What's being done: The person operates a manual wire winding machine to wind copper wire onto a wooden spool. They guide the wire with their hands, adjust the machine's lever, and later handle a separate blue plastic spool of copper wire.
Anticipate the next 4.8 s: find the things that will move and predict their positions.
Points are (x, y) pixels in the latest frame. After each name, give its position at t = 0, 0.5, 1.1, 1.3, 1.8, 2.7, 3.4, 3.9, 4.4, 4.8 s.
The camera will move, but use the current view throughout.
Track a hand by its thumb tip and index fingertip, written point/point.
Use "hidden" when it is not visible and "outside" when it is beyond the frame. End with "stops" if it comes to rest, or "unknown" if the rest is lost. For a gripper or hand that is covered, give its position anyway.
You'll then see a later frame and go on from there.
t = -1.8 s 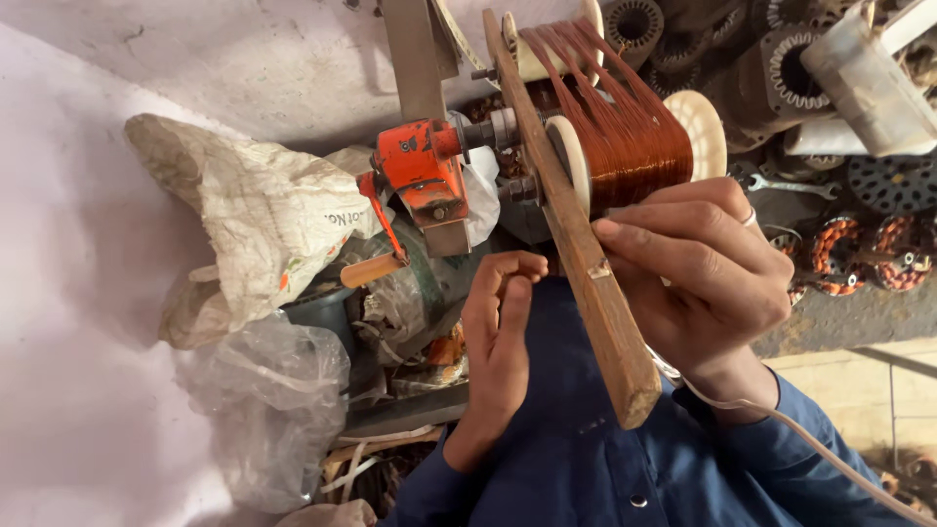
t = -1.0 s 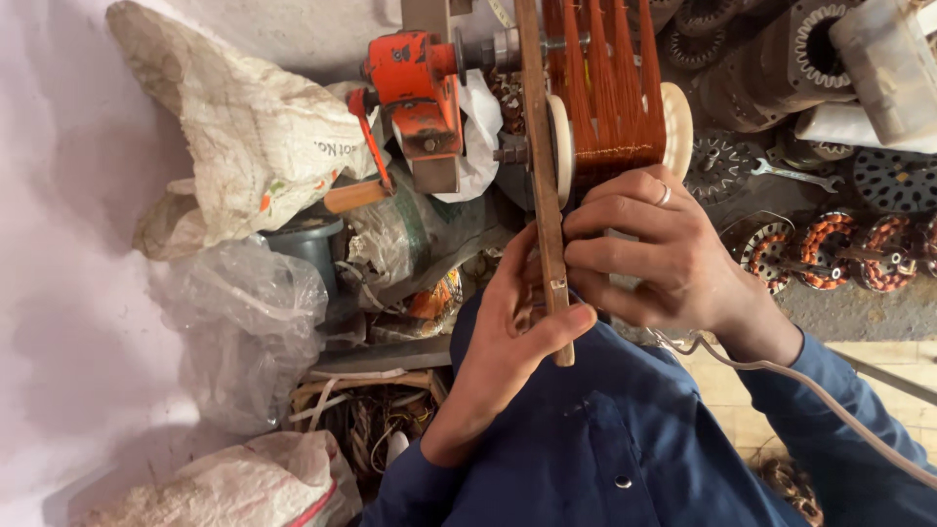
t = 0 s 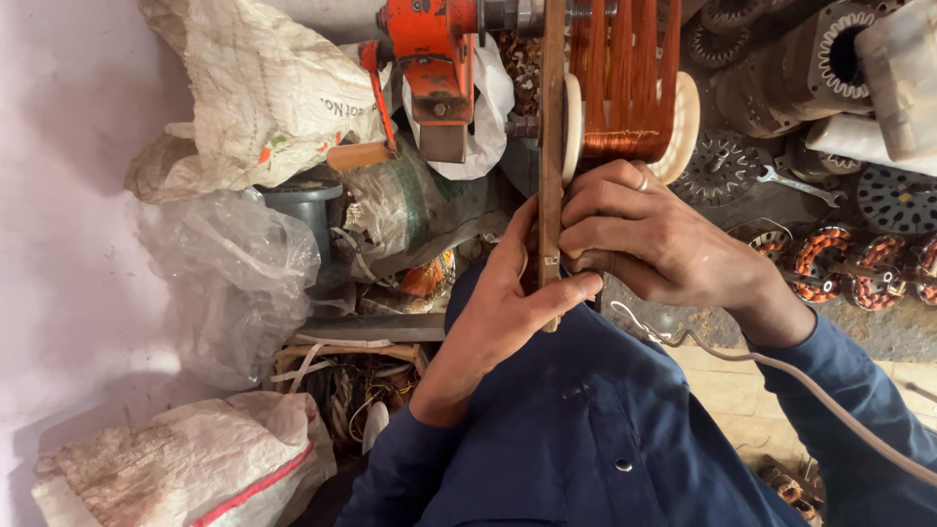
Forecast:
wooden winding arm with copper coil: (589, 85) (589, 44) (610, 57) (594, 101) outside stops
blue plastic spool of copper wire: hidden hidden hidden hidden hidden (536, 285) (580, 392) (847, 428) (720, 508) outside
left hand: (590, 283)/(561, 186) (572, 279)/(542, 177) (480, 212)/(533, 174) (553, 223)/(539, 180) (519, 231)/(511, 197) (588, 405)/(597, 397) (551, 437)/(520, 356) outside (736, 404)/(700, 393) (773, 404)/(781, 374)
right hand: (595, 264)/(568, 247) (600, 285)/(608, 242) (655, 232)/(584, 234) (578, 276)/(551, 237) (561, 387)/(553, 372) (531, 310)/(523, 260) (583, 450)/(624, 348) (781, 492)/outside outside/(766, 422) outside/(936, 406)

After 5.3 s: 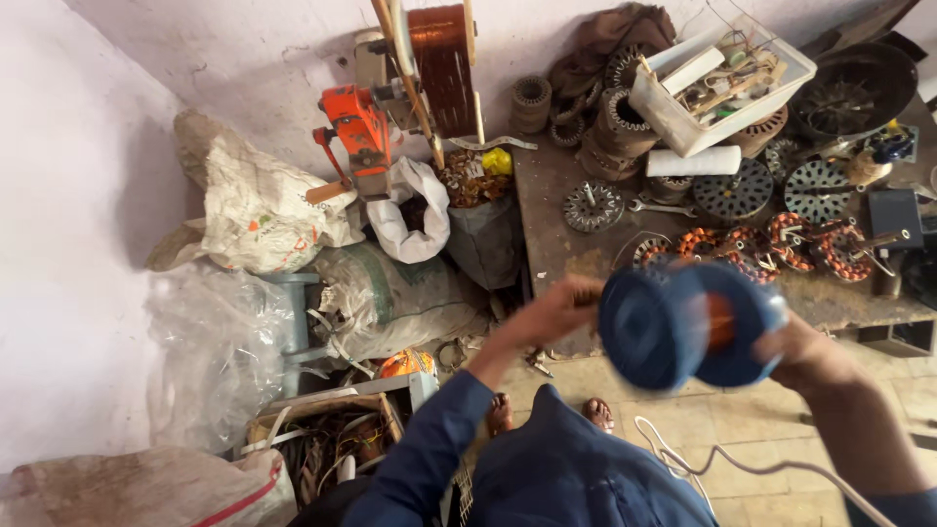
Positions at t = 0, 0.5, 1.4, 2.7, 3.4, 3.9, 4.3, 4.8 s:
blue plastic spool of copper wire: (695, 325) (704, 335) (728, 302) (638, 305) (622, 355) (623, 375) (642, 380) (632, 396)
left hand: (624, 315)/(632, 317) (607, 292)/(606, 301) (613, 272)/(612, 244) (621, 298)/(639, 275) (592, 324)/(651, 341) (605, 359)/(658, 342) (651, 381)/(657, 357) (657, 405)/(652, 386)
right hand: (731, 346)/(676, 254) (752, 367)/(708, 266) (776, 345)/(716, 242) (611, 376)/(725, 333) (741, 318)/(703, 318) (790, 401)/(744, 405) (799, 387)/(758, 396) (673, 424)/(668, 407)

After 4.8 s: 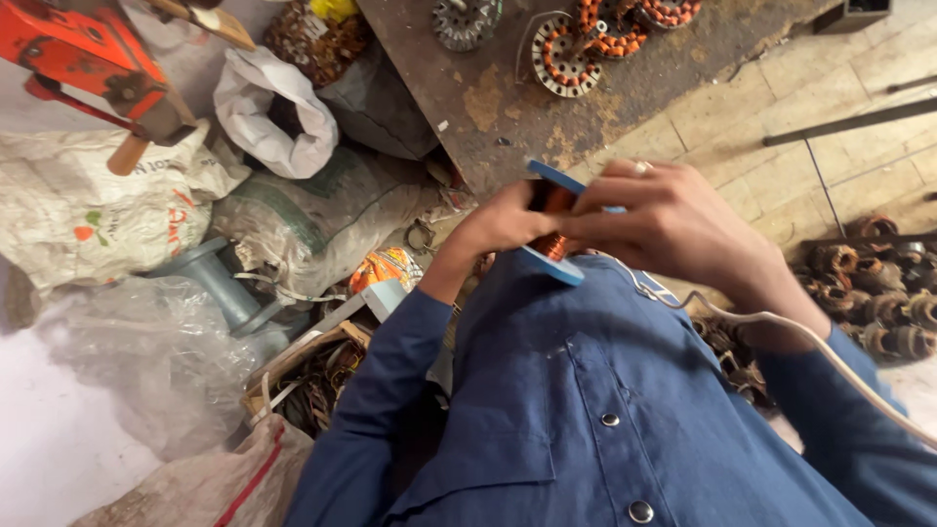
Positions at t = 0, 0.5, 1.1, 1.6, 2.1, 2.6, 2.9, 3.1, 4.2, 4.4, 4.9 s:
blue plastic spool of copper wire: (556, 222) (598, 256) (604, 248) (600, 240) (590, 216) (581, 209) (569, 210) (574, 209) (554, 205) (556, 206) (563, 217)
left hand: (580, 223)/(575, 202) (595, 248)/(606, 213) (590, 225)/(570, 202) (569, 204)/(565, 201) (554, 209)/(546, 233) (528, 170)/(545, 203) (497, 158)/(512, 193) (501, 156)/(517, 198) (514, 181)/(512, 196) (527, 179)/(527, 190) (558, 181)/(549, 173)
right hand: (580, 253)/(568, 238) (543, 175)/(548, 182) (593, 170)/(588, 185) (585, 155)/(580, 172) (603, 163)/(573, 163) (602, 158)/(573, 165) (593, 217)/(567, 169) (588, 231)/(580, 168) (579, 205)/(556, 194) (573, 203)/(562, 180) (567, 208)/(568, 172)

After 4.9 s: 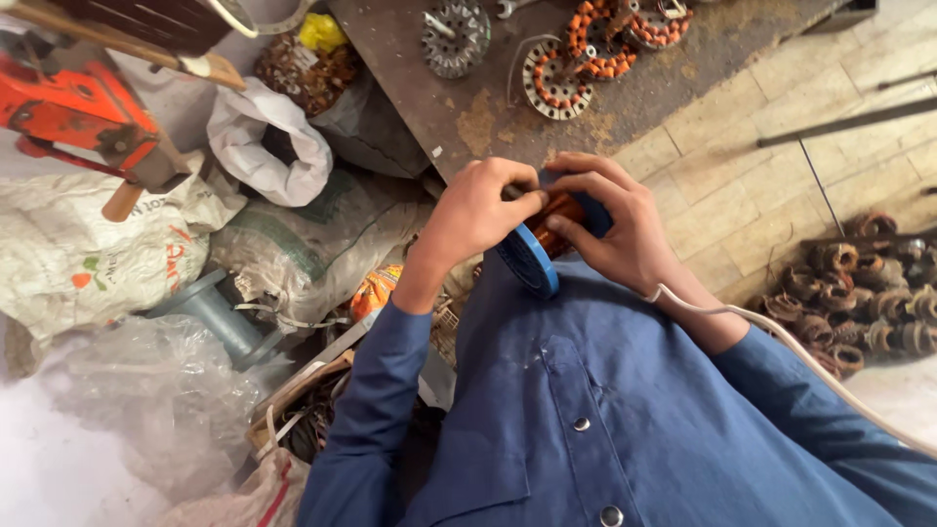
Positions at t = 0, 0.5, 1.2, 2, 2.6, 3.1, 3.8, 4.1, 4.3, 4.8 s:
blue plastic spool of copper wire: (550, 231) (549, 230) (533, 226) (512, 229) (516, 227) (511, 233) (515, 241) (512, 236) (509, 228) (562, 271)
left hand: (543, 197)/(534, 189) (547, 201)/(537, 199) (508, 212)/(527, 196) (486, 216)/(495, 202) (500, 218)/(506, 213) (508, 226)/(511, 224) (526, 222)/(527, 222) (518, 282)/(523, 258) (521, 282)/(531, 269) (532, 341)/(544, 328)
right hand: (554, 223)/(552, 189) (549, 215)/(550, 202) (550, 234)/(544, 222) (515, 223)/(510, 211) (517, 212)/(524, 196) (529, 216)/(537, 204) (541, 215)/(556, 197) (544, 209)/(561, 202) (525, 212)/(525, 212) (505, 242)/(503, 207)

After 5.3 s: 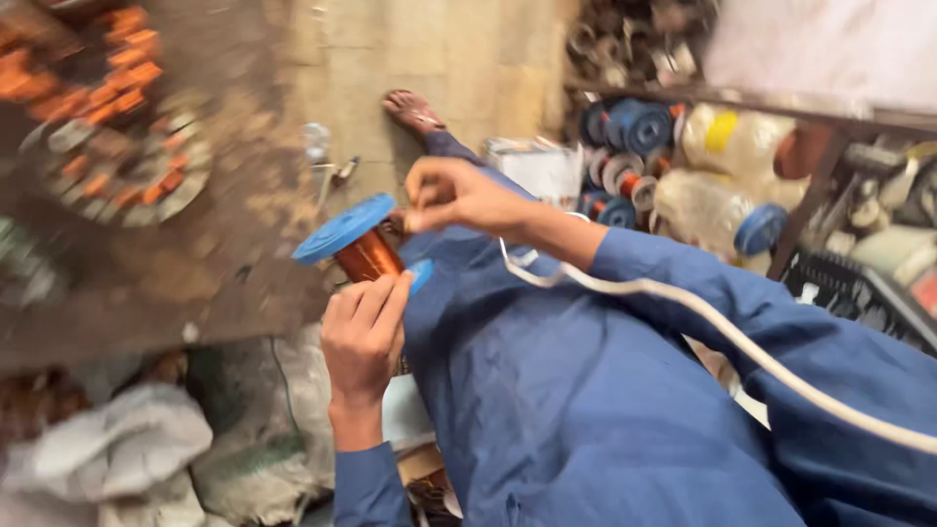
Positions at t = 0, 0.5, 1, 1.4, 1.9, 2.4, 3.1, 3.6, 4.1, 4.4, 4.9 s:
blue plastic spool of copper wire: (366, 256) (517, 207) (596, 196) (644, 192) (667, 156) (661, 138) hidden hidden hidden hidden hidden
left hand: (402, 304)/(411, 275) (516, 268)/(515, 266) (493, 206)/(485, 174) (446, 250)/(436, 244) (458, 225)/(448, 232) (478, 213)/(461, 197) (408, 330)/(392, 334) (244, 515)/(242, 515) outside outside outside/(78, 455)
right hand: (402, 213)/(405, 188) (526, 233)/(497, 189) (585, 213)/(631, 199) (636, 199)/(675, 212) (679, 146)/(718, 170) (570, 172)/(609, 165) (447, 107)/(460, 107) outside outside outside outside

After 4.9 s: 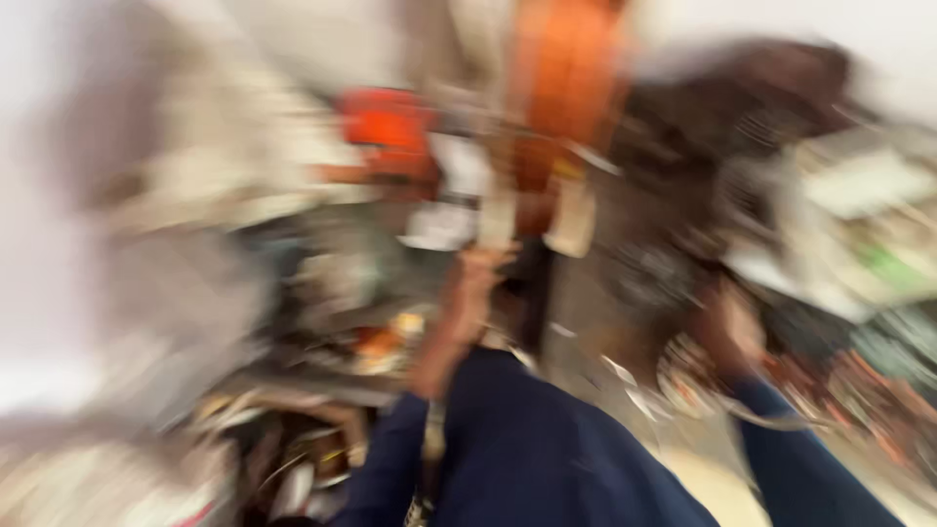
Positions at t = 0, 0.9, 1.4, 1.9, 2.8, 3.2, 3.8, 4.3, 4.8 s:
wooden winding arm with copper coil: (539, 110) (548, 181) (568, 136) (595, 116) (592, 158) (610, 115) (614, 104) (612, 98) (621, 107)
steel open-ended spanner: (692, 299) (641, 306) (478, 264) (493, 205) (506, 242) (490, 237) (499, 252) (508, 242) (497, 246)
left hand: (458, 247)/(492, 234) (504, 310)/(471, 223) (479, 338)/(457, 220) (497, 328)/(470, 217) (532, 322)/(498, 223) (516, 318)/(481, 213) (497, 277)/(494, 220) (511, 288)/(482, 221) (505, 291)/(489, 220)
right hand: (685, 290)/(688, 272) (694, 318)/(729, 315) (499, 258)/(500, 251) (513, 199)/(496, 162) (554, 281)/(521, 233) (517, 294)/(508, 260) (497, 250)/(498, 227) (590, 206)/(559, 274) (576, 147)/(535, 249)

